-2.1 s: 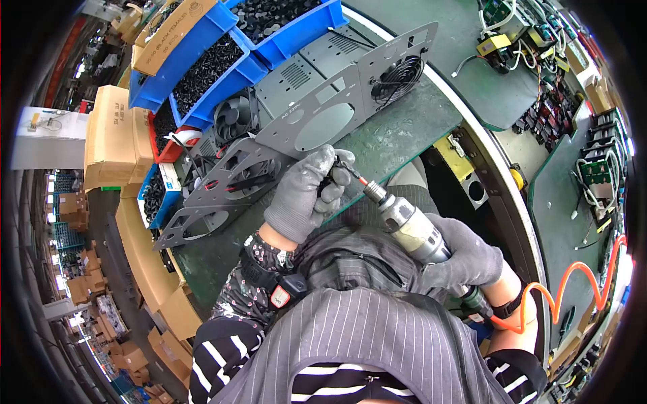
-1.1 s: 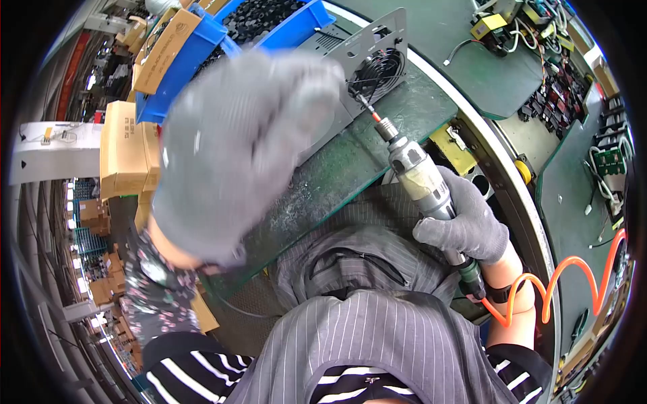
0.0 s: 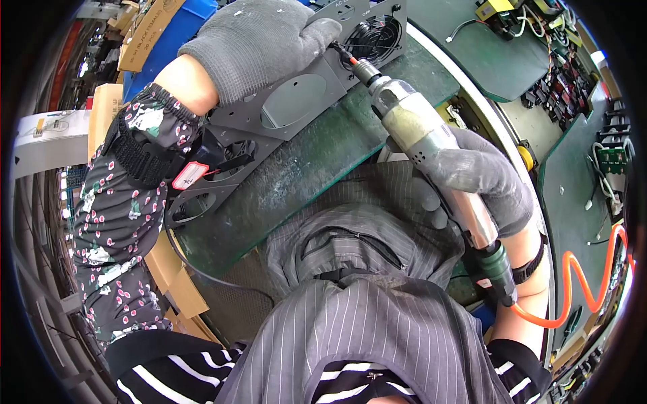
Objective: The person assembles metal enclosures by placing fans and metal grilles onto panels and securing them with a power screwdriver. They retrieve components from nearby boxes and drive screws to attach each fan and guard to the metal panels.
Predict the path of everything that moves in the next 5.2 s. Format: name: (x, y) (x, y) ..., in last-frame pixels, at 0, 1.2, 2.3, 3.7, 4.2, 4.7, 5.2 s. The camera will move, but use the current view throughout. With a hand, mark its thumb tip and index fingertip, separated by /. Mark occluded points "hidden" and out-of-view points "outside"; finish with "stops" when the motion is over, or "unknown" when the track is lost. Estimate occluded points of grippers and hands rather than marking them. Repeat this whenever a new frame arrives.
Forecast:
pneumatic screwdriver: (433, 154) (389, 226) (418, 170) (410, 165) (409, 160) (408, 169) (422, 206)
left hand: (336, 25)/(294, 40) (297, 132)/(317, 111) (329, 16)/(308, 28) (352, 10)/(290, 38) (348, 9)/(291, 39) (379, 20)/(338, 42) (316, 149)/(338, 139)
right hand: (447, 165)/(408, 144) (382, 269)/(374, 221) (407, 203)/(403, 163) (411, 176)/(395, 164) (434, 145)/(388, 149) (403, 189)/(394, 169) (416, 249)/(407, 197)

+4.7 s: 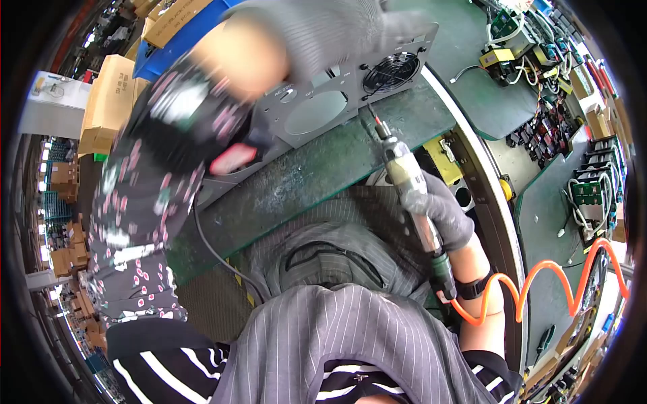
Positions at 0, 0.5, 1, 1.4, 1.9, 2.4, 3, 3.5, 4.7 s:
pneumatic screwdriver: (411, 187) (418, 221) (398, 232) (399, 233) (408, 231) (455, 179) (456, 157) (466, 168) (407, 218)
gray metal panel with fan and grille: (392, 67) (392, 67) (392, 67) (392, 67) (392, 67) (392, 67) (393, 64) (390, 64) (422, 90)
left hand: (426, 62)/(379, 69) (330, 159)/(348, 154) (323, 140)/(339, 155) (336, 137)/(348, 156) (349, 138)/(357, 152) (411, 121)/(392, 109) (401, 63)/(362, 51) (406, 68)/(357, 54) (307, 190)/(325, 178)
right hand: (408, 202)/(397, 186) (414, 255)/(403, 214) (398, 270)/(382, 227) (401, 270)/(384, 232) (410, 270)/(393, 231) (445, 197)/(440, 179) (450, 166)/(440, 160) (463, 156)/(446, 158) (393, 240)/(402, 219)

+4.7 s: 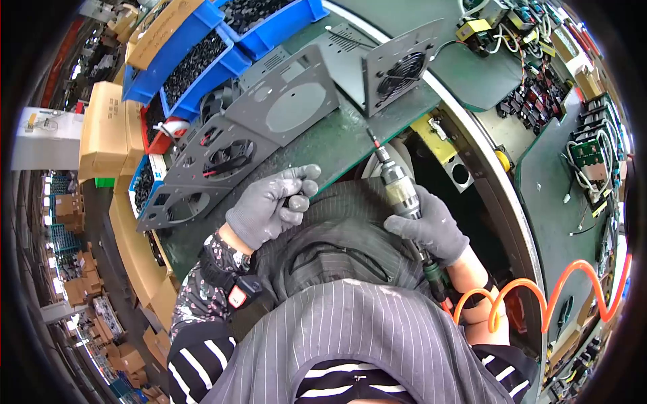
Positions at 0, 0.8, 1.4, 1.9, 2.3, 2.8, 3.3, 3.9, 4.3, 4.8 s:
pneumatic screwdriver: (402, 200) (312, 251) (323, 257) (318, 262) (335, 245) (319, 255) (333, 247) (376, 241) (391, 225) (387, 169)
black wire fan grille: hidden hidden hidden hidden (160, 222) (161, 228) (186, 215) (255, 182) (285, 168) (301, 118)
left hand: (297, 184)/(314, 171) (239, 201)/(235, 190) (242, 210)/(241, 196) (234, 234)/(232, 219) (167, 237)/(151, 225) (173, 236)/(158, 226) (133, 247)/(125, 241) (235, 194)/(238, 202) (277, 192)/(261, 182) (288, 143)/(278, 150)
right hand: (390, 223)/(398, 202) (312, 301)/(315, 255) (326, 308)/(322, 260) (324, 308)/(318, 266) (333, 275)/(333, 234) (318, 289)/(319, 249) (334, 284)/(327, 247) (378, 289)/(365, 237) (391, 267)/(372, 219) (394, 204)/(374, 167)

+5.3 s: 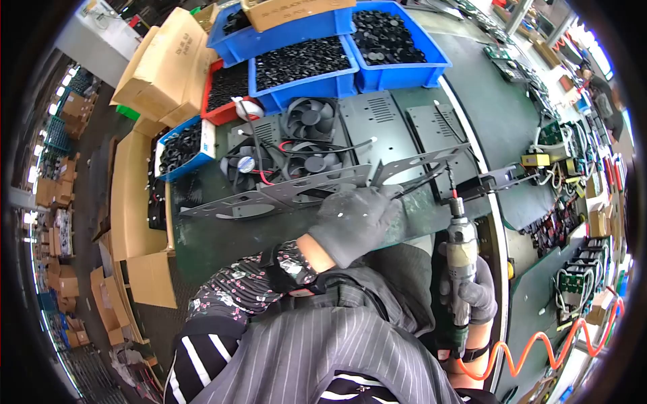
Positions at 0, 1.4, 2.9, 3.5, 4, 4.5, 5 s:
pneumatic screwdriver: (462, 261) (462, 283) (455, 260) (455, 260) (456, 262) (461, 260) (462, 255)
gray metal panel with round cutout: (420, 167) (448, 196) (417, 170) stops
black wire fan grille: (417, 183) (443, 204) (421, 180) (420, 179) (415, 183) (417, 173) (416, 174)
black cooling fan: (310, 118) hidden (387, 144) (389, 149) (402, 177) (407, 172) (408, 170)
left hand: (400, 206)/(378, 209) (427, 211)/(401, 187) (443, 130)/(412, 114) (368, 146)/(342, 142) (410, 162)/(391, 155) (416, 145)/(394, 155) (415, 150)/(384, 154)
right hand: (465, 291)/(446, 251) (467, 310)/(444, 268) (457, 295)/(438, 256) (457, 296)/(440, 259) (459, 299)/(441, 258) (463, 298)/(443, 260) (465, 294)/(443, 260)

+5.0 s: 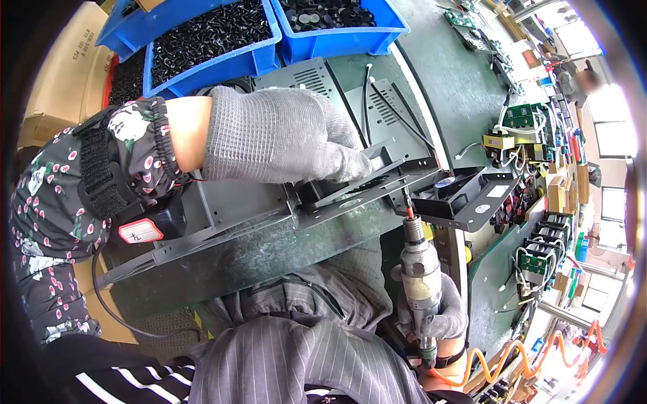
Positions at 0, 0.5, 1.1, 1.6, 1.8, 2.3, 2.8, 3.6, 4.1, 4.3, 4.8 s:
pneumatic screwdriver: (422, 278) (424, 280) (425, 276) (409, 282) (402, 268) (366, 312) (365, 295) (368, 335) (379, 321) (388, 314) (377, 321)
gray metal panel with round cutout: (364, 192) (364, 192) (365, 189) (403, 180) (388, 183) (362, 191) stops
black wire fan grille: (364, 193) (365, 192) (385, 188) (398, 185) (388, 184) (367, 187) (367, 187) (367, 187) (367, 187) (367, 187) (365, 202)
black cooling fan: (352, 176) (347, 169) (346, 182) (381, 171) (370, 185) (355, 189) stops
left hand: (364, 165)/(319, 168) (363, 156)/(324, 159) (365, 182)/(338, 168) (370, 212)/(340, 161) (384, 213)/(335, 186) (412, 236)/(362, 151) (290, 254)/(304, 244) (310, 249)/(323, 253) (324, 238)/(332, 225) (342, 247)/(321, 196) (328, 255)/(312, 203)
right hand: (428, 331)/(399, 276) (433, 331)/(402, 277) (442, 327)/(405, 274) (411, 306)/(391, 272) (398, 285)/(385, 264) (366, 346)/(346, 304) (364, 319)/(352, 281) (371, 373)/(347, 322) (372, 360)/(358, 309) (385, 353)/(366, 296) (373, 361)/(358, 309)

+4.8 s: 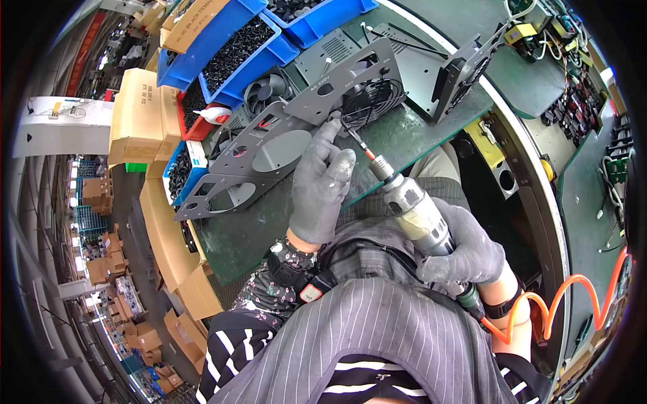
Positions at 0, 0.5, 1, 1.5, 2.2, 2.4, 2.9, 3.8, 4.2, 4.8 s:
pneumatic screwdriver: (422, 223) (407, 213) (397, 213) (393, 216) (411, 222) (429, 232) (423, 240) (418, 238) (415, 223) (404, 209)
gray metal panel with round cutout: (351, 89) (351, 89) (354, 90) (356, 98) (369, 97) (365, 99) stops
black wire fan grille: (370, 103) (370, 105) (360, 109) (354, 111) (371, 113) (371, 111) (371, 111) (371, 111) (371, 111) (366, 109)
left hand: (348, 153)/(336, 124) (347, 161)/(341, 133) (336, 97)/(286, 107) (341, 89)/(289, 109) (363, 102)/(305, 108) (336, 139)/(316, 135) (337, 165)/(357, 165) (338, 164)/(373, 179) (381, 71)/(319, 82) (376, 83)/(294, 102)
right hand: (418, 273)/(405, 218) (401, 257)/(393, 209) (394, 256)/(381, 206) (386, 259)/(376, 213) (411, 262)/(394, 217) (431, 275)/(413, 227) (423, 283)/(411, 240) (421, 277)/(403, 240) (413, 255)/(404, 228) (398, 235)/(390, 212)

